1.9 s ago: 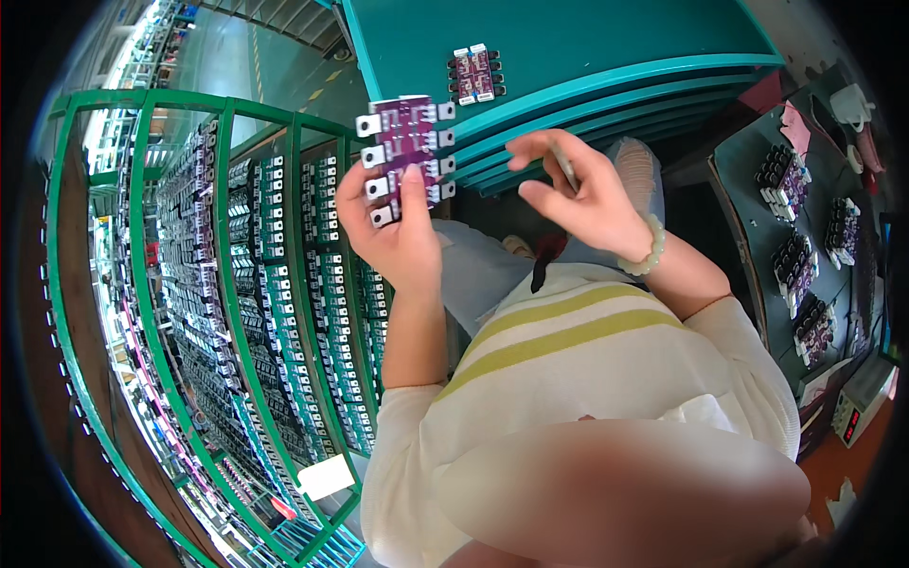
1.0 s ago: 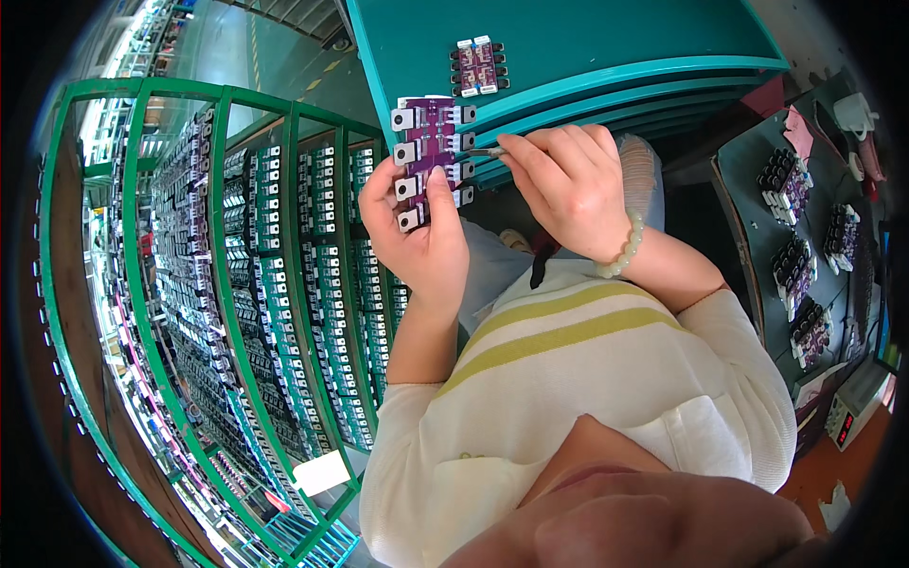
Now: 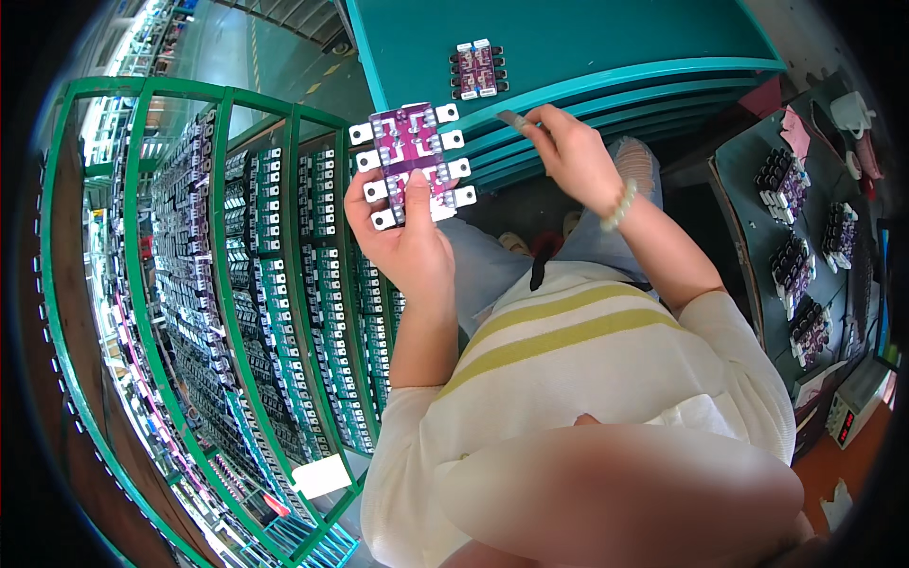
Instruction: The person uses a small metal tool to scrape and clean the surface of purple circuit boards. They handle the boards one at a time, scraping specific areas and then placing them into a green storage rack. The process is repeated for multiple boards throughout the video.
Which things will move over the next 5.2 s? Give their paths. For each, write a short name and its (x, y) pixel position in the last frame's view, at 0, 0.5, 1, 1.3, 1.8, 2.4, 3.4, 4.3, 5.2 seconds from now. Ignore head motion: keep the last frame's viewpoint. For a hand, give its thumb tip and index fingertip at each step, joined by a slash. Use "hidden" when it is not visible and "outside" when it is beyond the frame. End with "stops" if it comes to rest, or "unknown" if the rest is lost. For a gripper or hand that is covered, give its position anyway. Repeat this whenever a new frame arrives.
purple circuit board with metal tabs: (413, 165) (406, 167) (453, 153) (469, 151) (485, 156) (465, 159) (486, 213) (476, 212) (472, 228)
metal scraper blade with taped handle: (528, 129) (552, 121) (548, 136) (561, 144) (574, 165) (630, 141) hidden (630, 100) (482, 204)
left hand: (416, 178)/(378, 168) (409, 181)/(372, 171) (453, 192)/(412, 154) (468, 190)/(430, 146) (475, 192)/(443, 142) (447, 190)/(422, 143) (442, 198)/(434, 177) (446, 203)/(433, 179) (466, 220)/(446, 184)
right hand: (527, 138)/(527, 137) (550, 117)/(543, 124) (522, 155)/(502, 159) (525, 164)/(504, 162) (531, 183)/(516, 181) (607, 159)/(591, 196) (853, 421)/(804, 464) (670, 101)/(582, 95) (498, 224)/(484, 178)

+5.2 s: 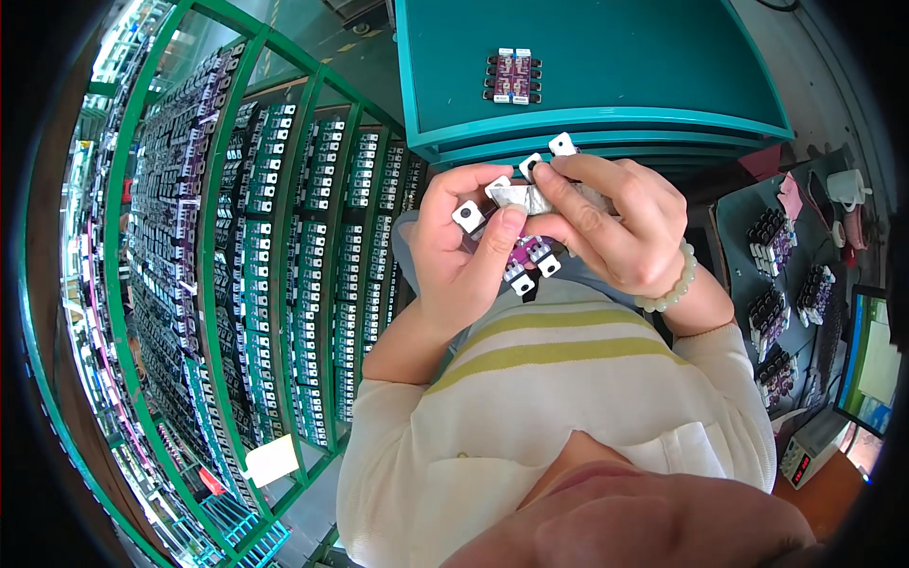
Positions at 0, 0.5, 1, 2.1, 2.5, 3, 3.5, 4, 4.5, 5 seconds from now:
purple circuit board with metal tabs: (523, 222) (524, 228) (521, 231) (517, 228) (512, 222) (524, 205) (538, 179) (535, 177) (533, 183) (528, 194)
metal scraper blade with taped handle: (540, 200) (541, 208) (539, 211) (533, 208) (526, 195) (602, 153) (615, 148) (609, 146) (619, 147) (623, 161)
left hand: (519, 213)/(505, 172) (515, 221)/(501, 181) (510, 221)/(498, 182) (507, 217)/(491, 180) (504, 212)/(487, 176) (497, 215)/(485, 164) (468, 182)/(487, 143) (462, 180)/(485, 143) (446, 193)/(476, 152) (437, 192)/(468, 151)
right hand: (546, 224)/(553, 175) (549, 228)/(556, 184) (544, 234)/(549, 184) (537, 230)/(541, 177) (534, 219)/(545, 172) (587, 160)/(564, 156) (597, 151)/(583, 157) (596, 144)/(578, 157) (606, 149)/(576, 155) (611, 171)/(581, 163)

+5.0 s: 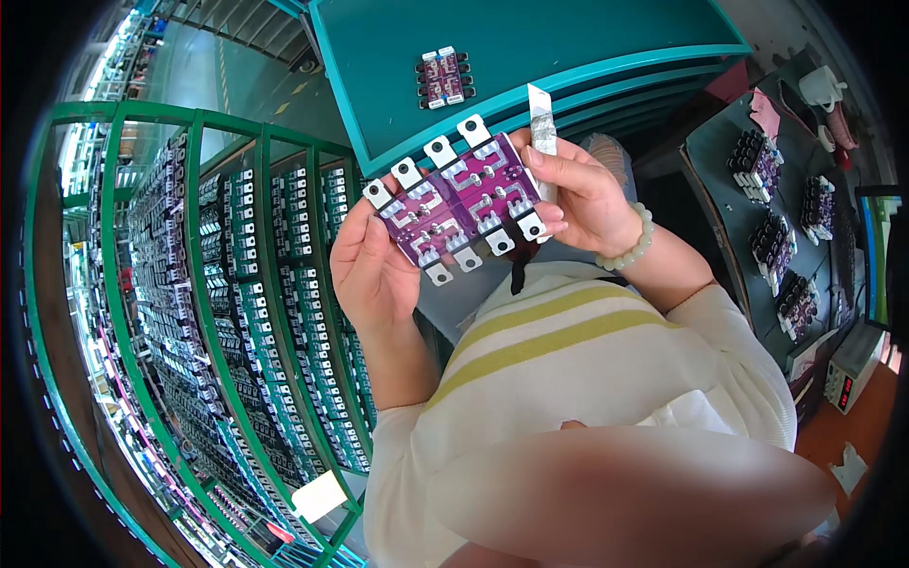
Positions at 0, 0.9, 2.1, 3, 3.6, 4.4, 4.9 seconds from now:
purple circuit board with metal tabs: (454, 202) (467, 204) (472, 183) (454, 186) stops
metal scraper blade with taped handle: (544, 136) (545, 137) (539, 137) (534, 177) (560, 132) stops
left hand: (371, 227)/(388, 179) (380, 224)/(408, 182) (386, 195)/(412, 162) (385, 179)/(429, 148) (442, 207)/(359, 145) (442, 218)/(368, 150) (444, 219)/(370, 150)
right hand: (535, 151)/(501, 153) (542, 152)/(503, 157) (529, 139)/(502, 149) (532, 178)/(505, 163) (530, 155)/(505, 136) (531, 147)/(492, 130) (535, 144)/(496, 131)

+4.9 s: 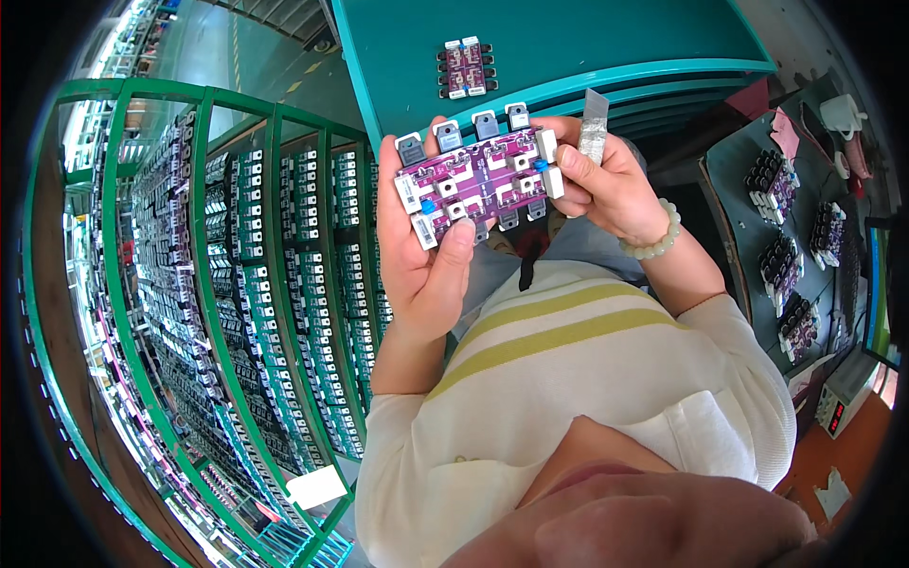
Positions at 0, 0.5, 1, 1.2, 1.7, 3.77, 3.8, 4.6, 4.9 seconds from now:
purple circuit board with metal tabs: (479, 180) (486, 177) (492, 148) (485, 156) hidden hidden hidden hidden hidden
purple circuit board with metal tabs: (466, 68) (466, 68) (466, 68) (466, 68) (466, 68) (472, 62) (472, 64) (469, 191) (483, 190)
metal scraper blade with taped handle: (592, 138) (593, 138) (594, 134) (576, 124) (569, 102) (636, 176) (636, 177) (578, 148) (585, 148)
left hand: (467, 221)/(391, 142) (472, 216)/(399, 141) (500, 201)/(428, 129) (505, 204)/(483, 132) unknown
right hand: (565, 149)/(524, 131) (567, 146)/(528, 131) (550, 152)/(542, 110) (539, 146)/(528, 111) (541, 122)/(511, 95) (616, 182)/(602, 185) (614, 182)/(600, 184) (553, 151)/(532, 162) (555, 156)/(539, 170)

